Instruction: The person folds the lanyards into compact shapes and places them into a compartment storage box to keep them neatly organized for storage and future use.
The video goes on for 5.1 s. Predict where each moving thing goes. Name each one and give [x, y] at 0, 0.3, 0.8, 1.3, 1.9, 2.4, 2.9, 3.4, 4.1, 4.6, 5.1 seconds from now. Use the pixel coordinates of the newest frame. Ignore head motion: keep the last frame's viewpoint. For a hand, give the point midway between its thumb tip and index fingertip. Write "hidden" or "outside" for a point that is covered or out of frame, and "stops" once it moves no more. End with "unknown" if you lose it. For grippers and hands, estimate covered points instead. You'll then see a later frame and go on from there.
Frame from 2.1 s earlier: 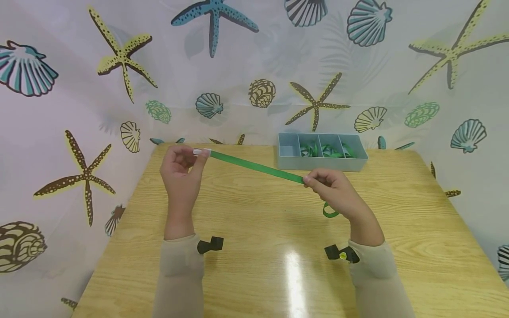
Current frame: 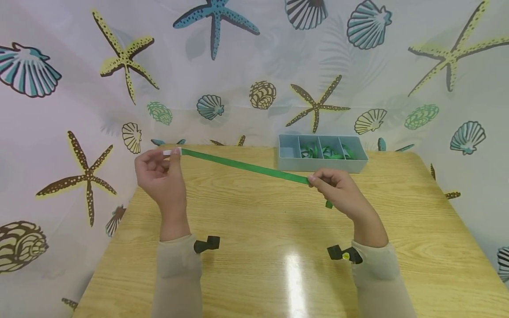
green lanyard with white clip: [248, 167] [247, 167] [247, 167] [248, 168] [251, 171] [257, 182] [258, 170] [259, 167] [273, 193] [302, 203] [298, 204]
left hand: [176, 150] [173, 150] [174, 151] [178, 150] [182, 151] [189, 151] [187, 150] [186, 149] [227, 166] [279, 183] [308, 204]
right hand: [310, 182] [310, 182] [310, 182] [310, 182] [310, 181] [310, 180] [314, 179] [320, 176] [324, 173] [317, 178] [312, 183]

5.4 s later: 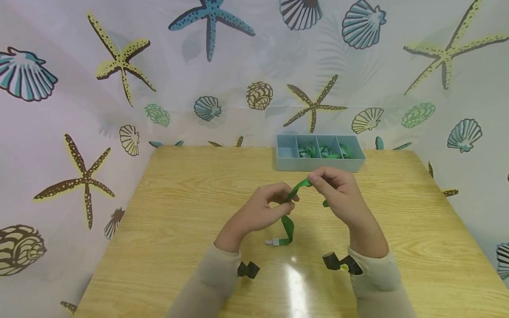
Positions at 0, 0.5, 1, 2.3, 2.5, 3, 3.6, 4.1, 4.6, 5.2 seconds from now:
green lanyard with white clip: [292, 194] [291, 183] [293, 183] [280, 209] [294, 201] [288, 196] [280, 202] [278, 196] [269, 198] [274, 201]
left hand: [295, 202] [279, 190] [277, 190] [292, 193] [291, 192] [292, 182] [286, 178] [276, 172] [276, 177] [283, 184]
right hand: [309, 181] [316, 177] [319, 175] [280, 196] [272, 201] [270, 202] [263, 216] [268, 213] [268, 210] [268, 208]

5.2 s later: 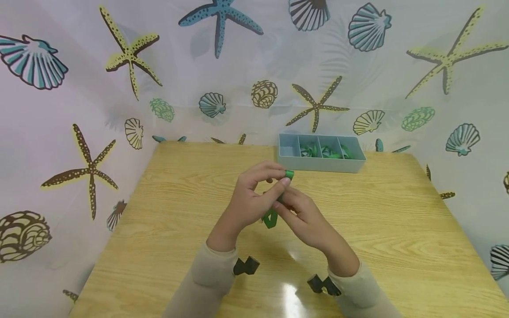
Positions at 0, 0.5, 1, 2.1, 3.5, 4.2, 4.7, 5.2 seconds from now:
green lanyard with white clip: [278, 196] [277, 195] [286, 195] [295, 192] [291, 195] [286, 191] [289, 192] [292, 193]
left hand: [289, 180] [281, 174] [283, 182] [295, 199] [291, 197] [285, 191] [288, 196] [291, 199]
right hand: [272, 204] [271, 204] [285, 196] [288, 187] [287, 194] stops

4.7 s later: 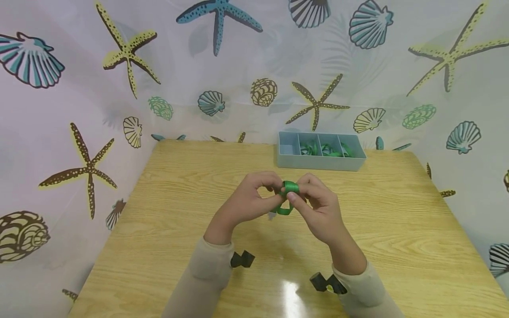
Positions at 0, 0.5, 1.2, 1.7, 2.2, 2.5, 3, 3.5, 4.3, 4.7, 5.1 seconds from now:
green lanyard with white clip: [289, 192] [291, 193] [294, 195] [294, 195] [295, 193] [294, 194] [295, 192] [298, 193] [302, 195] [306, 196] [310, 196]
left hand: [287, 196] [290, 199] [295, 207] [299, 209] [297, 210] [297, 212] [295, 207] [297, 206] [306, 213] [305, 217] [312, 219]
right hand: [287, 193] [288, 194] [288, 193] [290, 193] [291, 190] [291, 190] [292, 190] [296, 191] [297, 192] [300, 190] [304, 186]

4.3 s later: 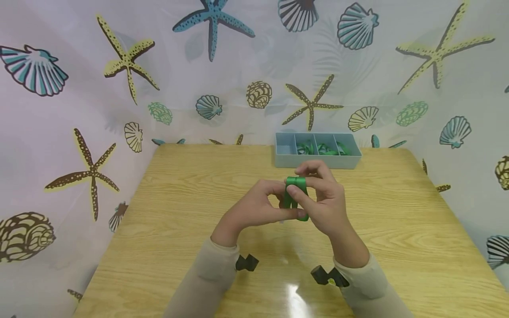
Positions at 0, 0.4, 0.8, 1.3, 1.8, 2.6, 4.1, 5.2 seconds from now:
left hand: [300, 208] [298, 213] [306, 214] [309, 211] [310, 207] [309, 202] [292, 190] [294, 183]
right hand: [289, 187] [292, 186] [296, 181] [300, 177] [299, 177] [295, 183] [300, 196] [287, 189]

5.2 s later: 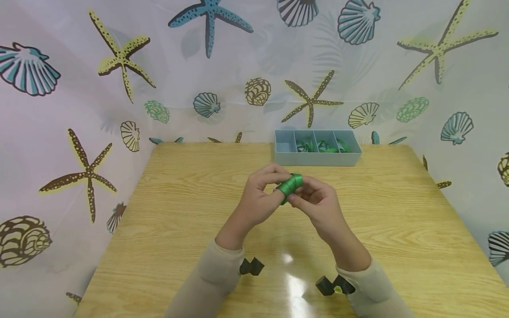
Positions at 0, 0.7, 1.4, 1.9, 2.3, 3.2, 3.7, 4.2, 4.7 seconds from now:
green lanyard with white clip: [290, 186] [292, 185] [294, 185] [298, 182] [294, 183] [309, 178] [311, 178] [313, 178] [315, 179]
left hand: [295, 183] [295, 182] [296, 183] [292, 181] [285, 181] [278, 167] [279, 153] [282, 144] [285, 143]
right hand: [288, 188] [281, 189] [285, 188] [293, 183] [294, 184] [299, 183] [300, 184] [302, 182] [304, 183]

